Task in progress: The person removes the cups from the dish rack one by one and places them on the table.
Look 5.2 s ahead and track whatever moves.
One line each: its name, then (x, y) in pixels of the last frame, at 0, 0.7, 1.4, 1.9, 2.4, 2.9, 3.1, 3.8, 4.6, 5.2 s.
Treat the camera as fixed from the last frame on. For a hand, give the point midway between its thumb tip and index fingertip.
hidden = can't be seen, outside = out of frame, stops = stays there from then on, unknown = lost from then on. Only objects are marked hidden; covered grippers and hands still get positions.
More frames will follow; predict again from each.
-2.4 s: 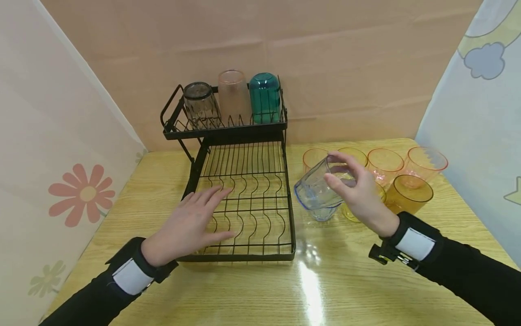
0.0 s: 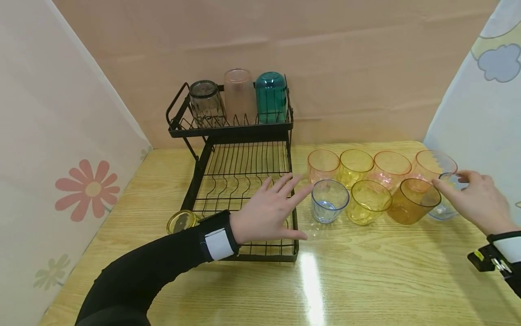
clear yellow cup: (184, 224) (184, 224) (184, 224) (184, 224) (184, 224) (194, 230) (195, 230) (196, 216) (226, 186) (257, 183)
left hand: (317, 212) (320, 211) (267, 196) (222, 196) (206, 208) (207, 221) (205, 226) (202, 207) (223, 174) (254, 173)
right hand: (458, 179) (458, 179) (369, 177) (325, 194) (294, 208) (270, 215) (260, 212) (243, 195) (266, 157) (276, 157)

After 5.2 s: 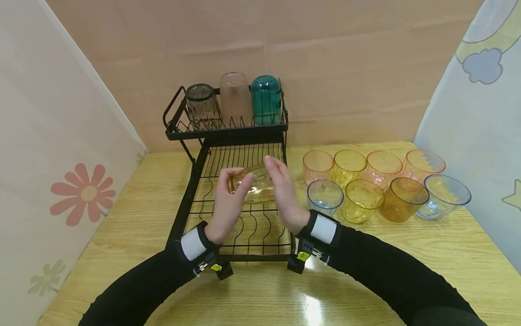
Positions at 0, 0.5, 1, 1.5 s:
clear yellow cup: (254, 183) (273, 189) (313, 215) (326, 236)
left hand: (251, 174) (265, 177) (253, 184) (262, 168)
right hand: (272, 158) (291, 165) (318, 200) (320, 232)

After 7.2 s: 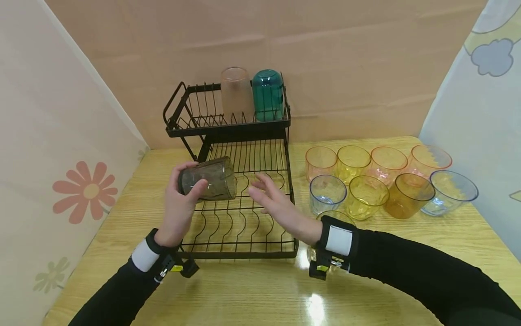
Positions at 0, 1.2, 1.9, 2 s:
smoky grey cup: (208, 179) (273, 193) (362, 188) (375, 192)
left hand: (202, 172) (276, 191) (276, 202) (272, 197)
right hand: (255, 180) (292, 169) (369, 167) (379, 173)

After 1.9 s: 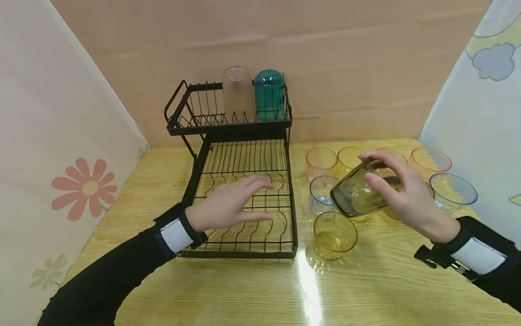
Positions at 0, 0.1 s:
smoky grey cup: (362, 189) (375, 193)
right hand: (370, 169) (379, 175)

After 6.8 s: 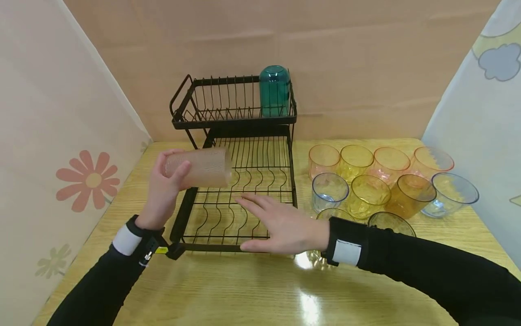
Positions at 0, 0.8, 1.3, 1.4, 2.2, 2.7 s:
tall frosted pink cup: (198, 168) (255, 186) (283, 198) (288, 198) (373, 194) (443, 194)
left hand: (188, 155) (245, 179) (277, 192) (283, 193) (303, 195) (292, 151)
right hand: (241, 221) (297, 184) (316, 173) (316, 173) (403, 173) (463, 176)

